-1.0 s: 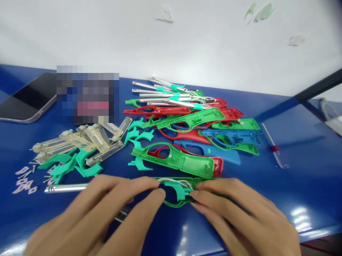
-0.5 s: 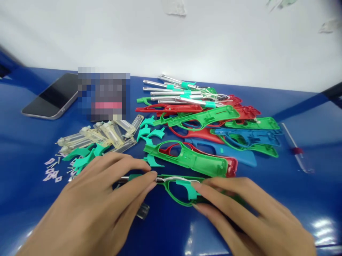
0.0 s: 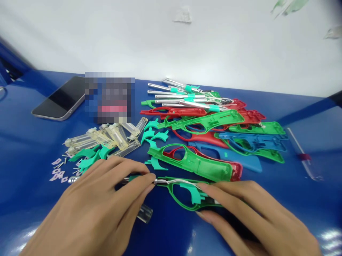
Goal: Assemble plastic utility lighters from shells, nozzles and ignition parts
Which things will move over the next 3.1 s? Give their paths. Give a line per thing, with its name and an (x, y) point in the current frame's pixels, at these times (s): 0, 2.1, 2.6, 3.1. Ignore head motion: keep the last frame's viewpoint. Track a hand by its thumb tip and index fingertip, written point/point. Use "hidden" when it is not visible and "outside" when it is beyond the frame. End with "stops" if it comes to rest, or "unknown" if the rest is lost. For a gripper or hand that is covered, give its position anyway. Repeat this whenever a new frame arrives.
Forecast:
metal nozzle tube with teal collar and wires: (115, 180) hidden hidden (130, 181)
right hand: (212, 206)/(202, 189) (215, 204)/(198, 193) (236, 211)/(211, 211) (226, 204)/(208, 210)

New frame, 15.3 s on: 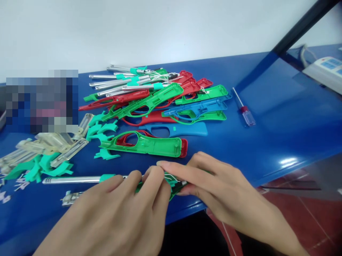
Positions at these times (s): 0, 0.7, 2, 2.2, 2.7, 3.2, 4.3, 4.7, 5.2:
green lighter shell with teal trigger: (181, 184) (182, 183) (172, 185) (172, 185) (177, 186) (176, 183) (178, 179) stops
metal nozzle tube with teal collar and wires: (92, 180) (92, 180) (86, 191) (86, 190) (83, 193) (83, 192) (79, 185) (90, 181) (87, 188)
left hand: (151, 194)/(161, 185) (140, 200)/(162, 190) (136, 195)/(148, 181) (144, 192)/(157, 179) (148, 198)/(163, 172) (156, 182)/(163, 167) (108, 184)/(121, 172) (126, 182)/(136, 173) (121, 179)/(138, 175)
right hand: (193, 184)/(160, 167) (191, 182)/(161, 162) (187, 184)/(158, 193) (186, 185)/(159, 194) (181, 185)/(162, 172) (182, 186)/(182, 185) (182, 182)/(176, 184) (183, 182)/(175, 187) (182, 184)/(176, 187)

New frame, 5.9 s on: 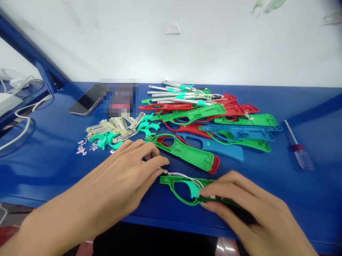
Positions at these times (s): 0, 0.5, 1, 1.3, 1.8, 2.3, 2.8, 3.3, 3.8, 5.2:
metal nozzle tube with teal collar and wires: (138, 163) (135, 165) (130, 174) (129, 175) (130, 175) (133, 173) (134, 173) (135, 173) (133, 173) (136, 166)
left hand: (154, 170)/(169, 169) (145, 170)/(166, 174) (141, 179)/(171, 178) (152, 183)/(168, 181) (148, 179)/(169, 175) (154, 180)/(171, 177) (162, 179)/(172, 171) (164, 177)/(172, 179) (162, 175)/(171, 181) (158, 173)/(166, 176)

